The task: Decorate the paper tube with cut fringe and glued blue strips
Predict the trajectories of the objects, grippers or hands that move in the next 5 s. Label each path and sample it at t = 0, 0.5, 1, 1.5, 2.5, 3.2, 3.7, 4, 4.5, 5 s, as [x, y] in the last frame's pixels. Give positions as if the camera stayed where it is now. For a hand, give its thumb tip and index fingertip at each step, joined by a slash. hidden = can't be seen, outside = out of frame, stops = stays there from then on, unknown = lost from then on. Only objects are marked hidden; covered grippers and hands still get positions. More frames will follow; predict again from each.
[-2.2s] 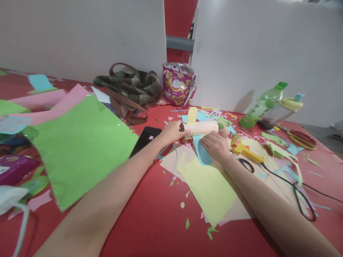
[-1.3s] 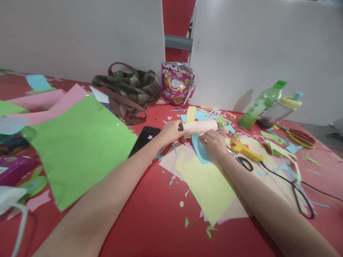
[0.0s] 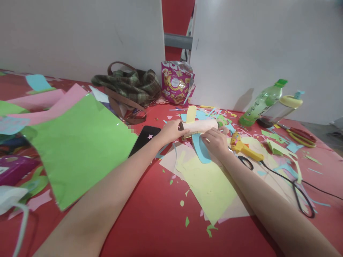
right hand: [204, 135]/[203, 140] [204, 135]/[202, 140] [205, 133]/[202, 137] [207, 134]/[204, 136] [207, 134]/[202, 135] [207, 134]/[202, 134] [207, 134]/[202, 134] [209, 135]/[203, 133] [224, 136]/[221, 135] [242, 152]/[244, 147]

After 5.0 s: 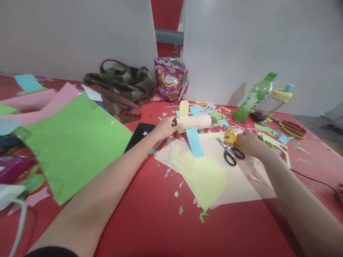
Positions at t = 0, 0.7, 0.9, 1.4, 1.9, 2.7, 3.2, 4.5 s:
yellow hot glue gun: [234, 138] [228, 134] [225, 133] [219, 134] [217, 134] [218, 135] [223, 137] [237, 146]
right hand: [235, 145]/[237, 141] [228, 147]/[225, 141] [223, 149]/[217, 145] [218, 149]/[214, 148] [217, 150]/[215, 151] [219, 149]/[218, 151] [226, 144]/[233, 138] [176, 196]/[176, 199]

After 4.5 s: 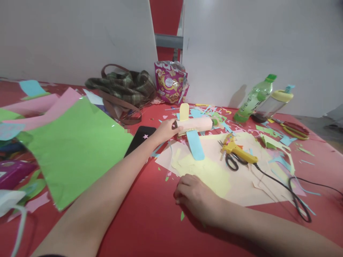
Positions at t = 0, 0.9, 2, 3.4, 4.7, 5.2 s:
paper tube airplane with blue wings: [194, 126] [193, 125] [192, 124] [191, 124] [197, 127] [178, 116]
yellow hot glue gun: [236, 149] [236, 149] [236, 149] [236, 149] [237, 147] [246, 138]
left hand: [183, 127]/[181, 121] [183, 128]/[180, 122] [184, 128]/[181, 122] [183, 127]/[181, 122] [184, 136]/[185, 123] [174, 124]/[166, 116]
right hand: [177, 200]/[178, 203] [206, 131]/[201, 134] [200, 130]/[199, 134] [203, 130]/[199, 131] [241, 159]/[241, 156] [255, 151]/[251, 146]

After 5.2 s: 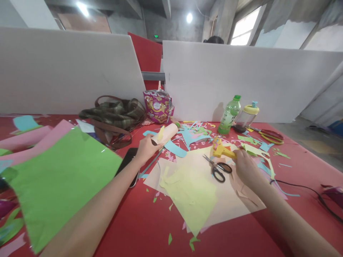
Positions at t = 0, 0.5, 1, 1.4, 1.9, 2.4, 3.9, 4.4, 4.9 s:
yellow hot glue gun: [222, 150] [231, 151] [242, 138] [229, 128] [207, 131] [200, 139] stops
pale yellow paper sheet with cut edge: [189, 196] [189, 196] [189, 196] [189, 196] [189, 196] [194, 198] [196, 179] [190, 178] [188, 174]
left hand: [162, 143]/[154, 136] [165, 146]/[156, 131] [180, 197]/[185, 172] [179, 223]/[189, 192] [173, 223]/[193, 188] [175, 218]/[191, 191] [181, 181]/[187, 181] [179, 214]/[190, 195] [189, 201]/[190, 198]
right hand: [237, 160]/[233, 156] [239, 158]/[240, 154] [249, 148]/[248, 142] [239, 135]/[235, 135] [212, 136]/[215, 141] [204, 145]/[203, 143] [221, 214]/[217, 206] [221, 214]/[208, 208] [217, 215]/[210, 211]

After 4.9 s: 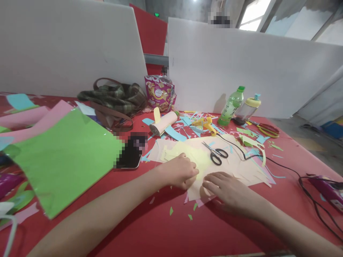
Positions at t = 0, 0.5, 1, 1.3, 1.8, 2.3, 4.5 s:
pink paper sheet: hidden hidden [206, 199] [206, 199] [206, 199] [204, 180] [189, 149]
pale yellow paper sheet with cut edge: [190, 157] [177, 145] [177, 145] [177, 145] [177, 145] [177, 145] hidden
large peach paper sheet: [222, 168] [222, 168] [221, 163] [223, 157] [222, 151] [223, 150] [227, 166]
full yellow paper sheet: hidden hidden [205, 185] [200, 183] [211, 159] [217, 158] hidden
left hand: [189, 181]/[190, 179] [190, 176]/[190, 173] [189, 166]/[193, 167] [191, 160]/[200, 143] [189, 167]/[187, 166] [190, 159]/[191, 160] [182, 146]/[179, 135]
right hand: [214, 193]/[207, 190] [216, 185]/[200, 179] [221, 168]/[213, 163] [209, 190]/[204, 184] [218, 171]/[212, 169] [209, 188]/[199, 184] [216, 165]/[209, 168]

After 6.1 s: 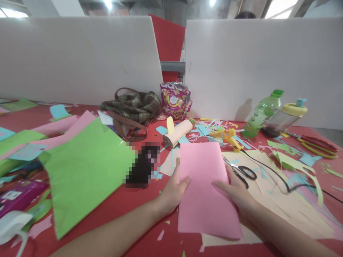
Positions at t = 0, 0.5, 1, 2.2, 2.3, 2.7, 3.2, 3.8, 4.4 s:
pink paper sheet: [205, 186] [205, 185] [205, 185] [203, 181] [203, 181] [207, 190] [206, 204] [207, 206] [202, 211]
right hand: [216, 181]/[215, 163] [215, 180]/[213, 167] [215, 180]/[212, 168] [220, 175]/[215, 174] [220, 174]/[215, 174] [222, 172]/[215, 170] [219, 179]/[214, 180] unknown

